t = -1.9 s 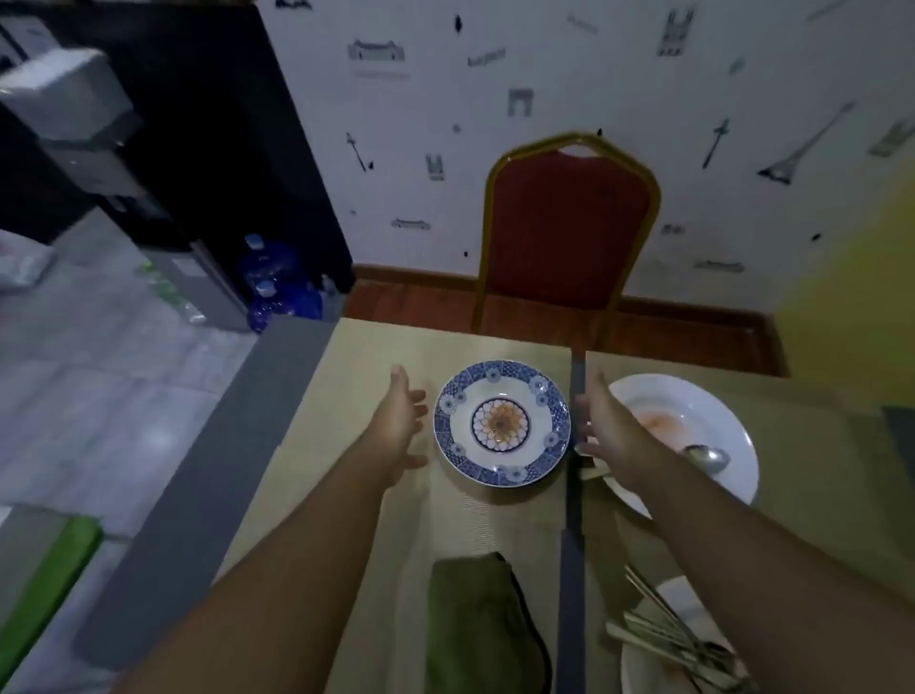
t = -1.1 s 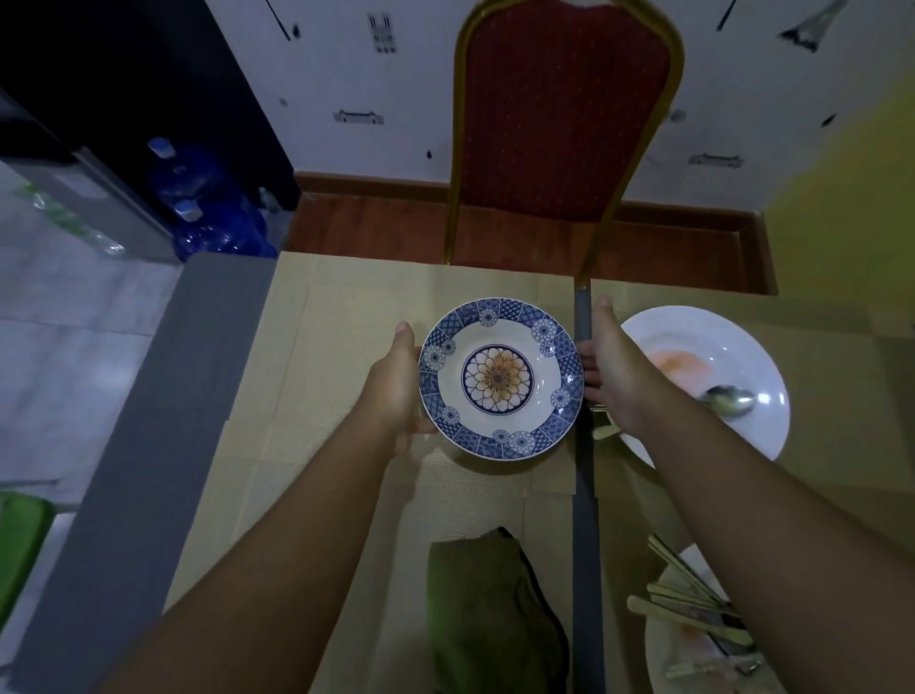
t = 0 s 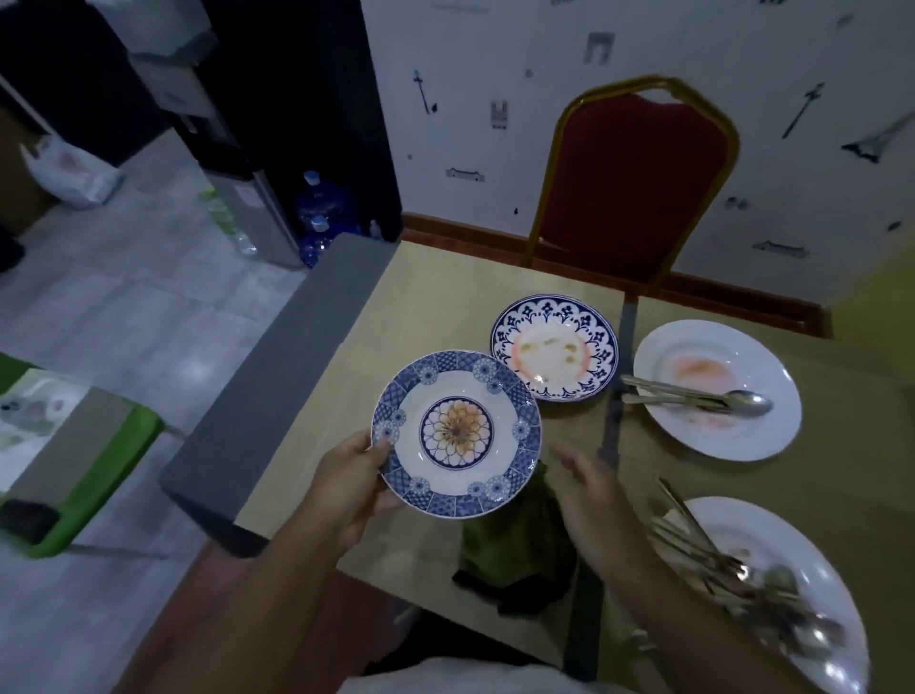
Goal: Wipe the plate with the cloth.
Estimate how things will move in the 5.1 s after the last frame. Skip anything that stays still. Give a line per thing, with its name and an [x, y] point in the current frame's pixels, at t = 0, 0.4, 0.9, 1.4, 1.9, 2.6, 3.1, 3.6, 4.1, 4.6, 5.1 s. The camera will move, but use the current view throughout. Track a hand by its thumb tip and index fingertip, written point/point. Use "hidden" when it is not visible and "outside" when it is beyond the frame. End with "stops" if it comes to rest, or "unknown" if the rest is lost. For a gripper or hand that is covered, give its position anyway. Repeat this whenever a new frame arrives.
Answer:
blue floral-patterned plate: [456, 432] [428, 446] [441, 449] [465, 464] [467, 472] [476, 466] [476, 469] [469, 458] [458, 425] [461, 442] [449, 437]
green cloth with black trim: [516, 551] [511, 531] [555, 484] [474, 489] [480, 485] [490, 477] [461, 519] [470, 525] [464, 496] [482, 495] [579, 403]
left hand: [388, 439]/[403, 432] [359, 453]/[373, 446] [376, 461]/[391, 452] [401, 476]/[421, 468] [401, 478]/[419, 467] [406, 469]/[425, 459] [413, 478]/[428, 469] [408, 468]/[423, 459] [394, 448]/[411, 439] [388, 490]/[411, 445] [394, 443]/[413, 442]
right hand: [545, 460]/[549, 442] [465, 545]/[497, 470] [537, 497]/[542, 435] [486, 496]/[471, 460] [470, 500]/[478, 448] [500, 491]/[487, 450] [470, 519]/[450, 476] [472, 530]/[450, 480] [466, 509]/[455, 460] [474, 500]/[464, 460] [548, 416]/[563, 350]

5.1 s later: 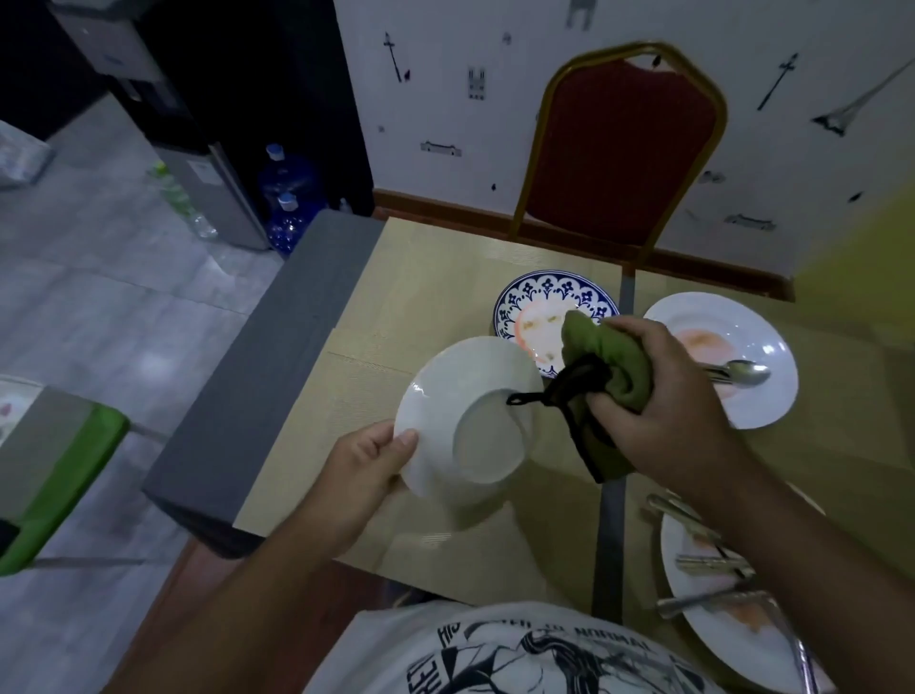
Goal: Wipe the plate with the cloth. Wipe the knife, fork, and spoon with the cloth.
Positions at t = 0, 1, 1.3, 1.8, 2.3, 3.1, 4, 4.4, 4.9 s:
blue floral-patterned plate: [472, 421] [451, 436] [436, 414] [376, 408] [363, 430] stops
green cloth with black trim: [603, 379] [496, 500] [524, 468] [510, 468] [502, 465] [587, 438] [817, 600] [889, 675] [869, 658]
left hand: [414, 431]/[433, 429] [386, 429]/[416, 424] [413, 426]/[422, 413] [355, 459]/[372, 450] [354, 501]/[371, 480] [498, 459]/[502, 423] [699, 573]/[710, 552] [726, 602]/[713, 593] [711, 601]/[697, 603]
right hand: [585, 394]/[601, 324] [504, 530]/[477, 470] [528, 493]/[506, 427] [512, 493]/[491, 431] [509, 494]/[487, 431] [590, 468]/[581, 404] [794, 617]/[832, 552] [866, 692]/[904, 629] [839, 678]/[871, 620]

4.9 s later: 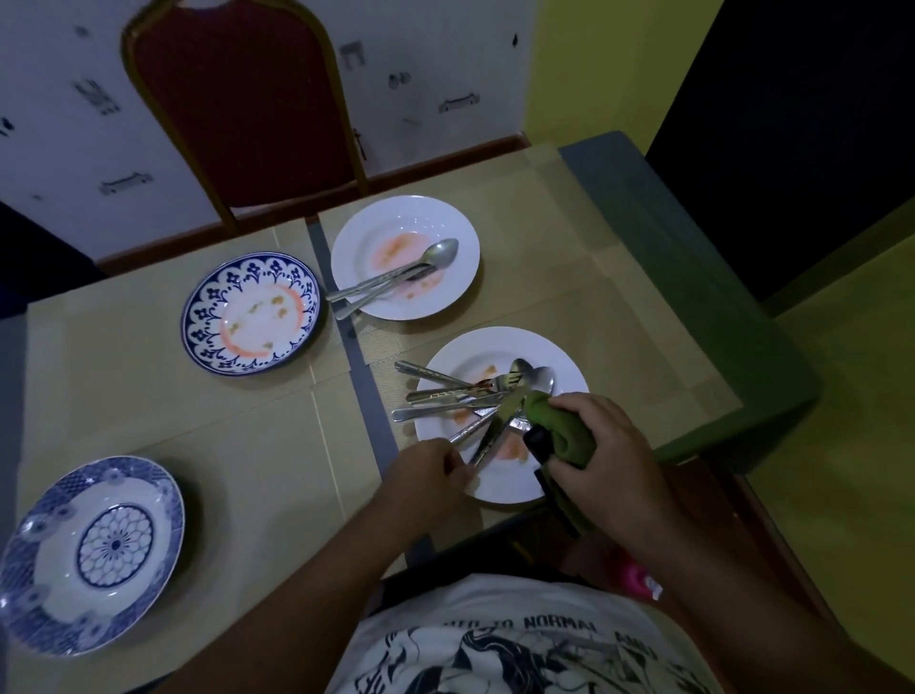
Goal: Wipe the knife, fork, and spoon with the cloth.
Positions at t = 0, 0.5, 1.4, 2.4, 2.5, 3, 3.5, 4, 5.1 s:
green cloth with black trim: [559, 434] [502, 431] [509, 360] [309, 468] [308, 472] [315, 475] [321, 480] [342, 453] [549, 433]
silver table knife: [488, 439] [474, 452] [451, 435] [274, 485] [279, 490] [284, 479] [251, 486] [242, 494] [242, 494]
left hand: [468, 466]/[461, 475] [465, 462]/[486, 460] [436, 472]/[447, 463] [272, 523]/[271, 509] [272, 531]/[278, 518] [288, 549]/[291, 499] [276, 551]/[264, 511] [300, 490]/[292, 439] [462, 430]/[466, 410]
right hand: [551, 461]/[547, 406] [512, 452]/[486, 403] [522, 381]/[498, 329] [329, 487]/[274, 442] [327, 493]/[274, 452] [334, 494]/[283, 453] [341, 501]/[293, 457] [353, 476]/[315, 418] [544, 451]/[533, 389]

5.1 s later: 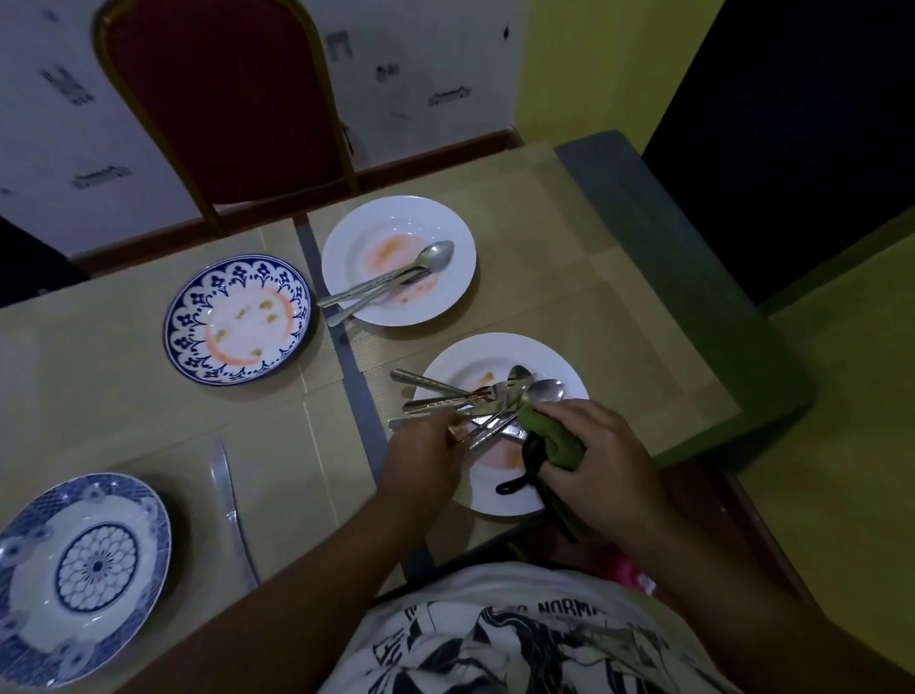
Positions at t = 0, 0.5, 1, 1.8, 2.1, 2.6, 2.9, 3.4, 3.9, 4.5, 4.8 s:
green cloth with black trim: [552, 445] [499, 430] [504, 393] [501, 432] [531, 402] [475, 438] [479, 418] [508, 401] [518, 414] [491, 393] [402, 427]
silver fork: [486, 428] [461, 460] [447, 460] [457, 444] [455, 429] [453, 464] [446, 467] [455, 464] [455, 440] [403, 440] [344, 465]
left hand: [461, 441]/[465, 419] [456, 472]/[472, 460] [433, 486]/[453, 470] [442, 469]/[461, 458] [435, 469]/[451, 459] [445, 502]/[477, 461] [437, 508]/[470, 472] [429, 515]/[462, 483] [446, 459]/[460, 446] [399, 469]/[407, 455] [347, 492]/[354, 479]
right hand: [547, 464]/[535, 400] [502, 452]/[480, 399] [520, 414]/[489, 367] [510, 450]/[493, 397] [528, 430]/[517, 366] [477, 464]/[456, 415] [487, 452]/[462, 400] [518, 424]/[493, 378] [513, 441]/[502, 382] [493, 410]/[470, 358] [408, 446]/[372, 390]

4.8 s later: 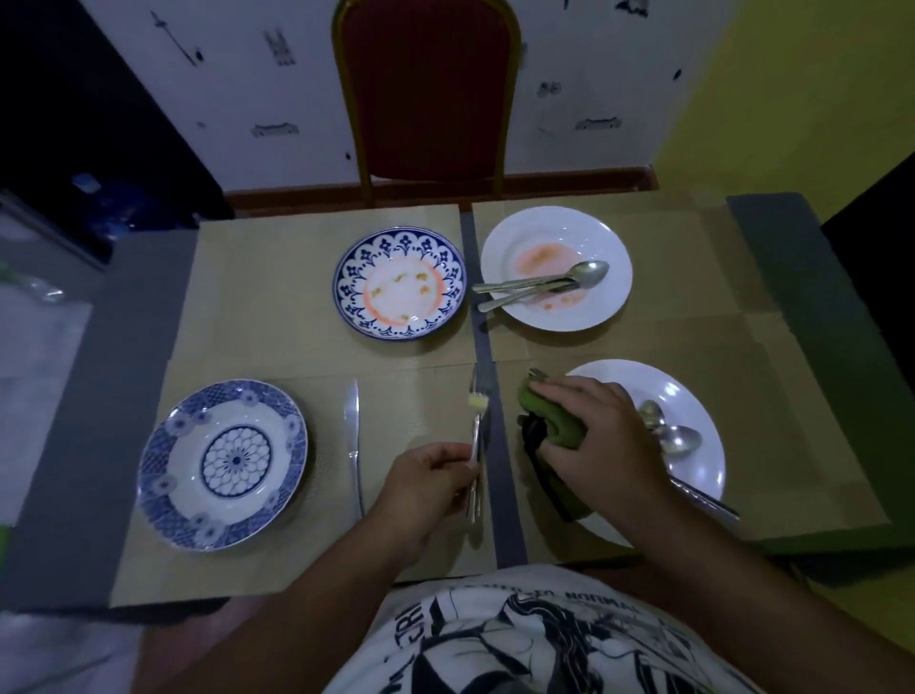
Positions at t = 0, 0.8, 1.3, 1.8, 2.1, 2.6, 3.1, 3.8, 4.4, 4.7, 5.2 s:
green cloth with black trim: [550, 424] [465, 455] [478, 446] [642, 463] [693, 484] [696, 484] [636, 459] [630, 414] [627, 439] [614, 414] [599, 420]
silver fork: [476, 442] [393, 442] stops
silver spoon: hidden hidden hidden hidden [631, 442] [633, 444] [602, 466] [580, 443] [578, 435] [574, 435] [556, 440]
left hand: [474, 468]/[483, 458] [390, 494]/[405, 441] [419, 469]/[421, 411] [548, 464]/[559, 443] [589, 443]/[590, 445] [593, 457]/[597, 451] [596, 484]/[619, 477] [560, 467]/[586, 464] [562, 448]/[585, 449] [551, 444]/[577, 440] [537, 440]/[565, 439]
right hand: [549, 444]/[532, 381] [469, 478]/[442, 422] [477, 470]/[457, 412] [630, 479]/[626, 415] [680, 493]/[682, 432] [685, 496]/[689, 438] [634, 484]/[623, 428] [642, 446]/[630, 393] [624, 464]/[620, 404] [615, 435]/[602, 386] [604, 427]/[582, 389]

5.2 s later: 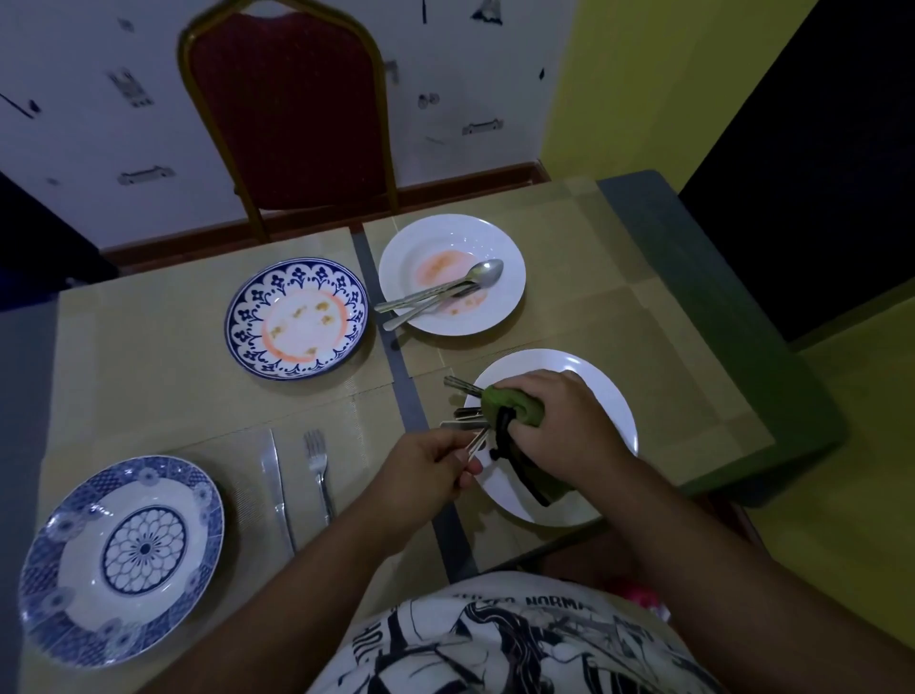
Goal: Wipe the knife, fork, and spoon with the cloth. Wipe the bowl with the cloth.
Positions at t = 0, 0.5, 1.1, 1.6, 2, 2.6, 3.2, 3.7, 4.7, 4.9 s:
green cloth with black trim: [512, 415] [556, 408] [480, 395] [440, 454] [444, 449] [444, 427] [400, 426] [366, 359] [266, 401] [274, 480]
silver spoon: [476, 444] [466, 439] [395, 469] [356, 483] [347, 490] stops
white bowl with navy patterned rim: [297, 318] [297, 318] [297, 318] [297, 318] [297, 318] [297, 318] [297, 318] [294, 318] [304, 400] [324, 416]
left hand: [458, 448]/[485, 440] [465, 473]/[477, 455] [405, 498]/[410, 482] [371, 510]/[370, 505] [355, 489]/[353, 478] [414, 457]/[423, 447] [281, 426]/[371, 436] [254, 352]/[270, 356] [230, 447]/[249, 423] [233, 455]/[265, 442]
right hand: [517, 420]/[492, 388] [558, 406]/[541, 363] [486, 403]/[462, 357] [434, 458]/[411, 408] [438, 455]/[417, 407] [424, 426]/[414, 382] [382, 428]/[375, 383] [350, 343]/[358, 314] [275, 422]/[230, 382] [300, 500]/[236, 471]

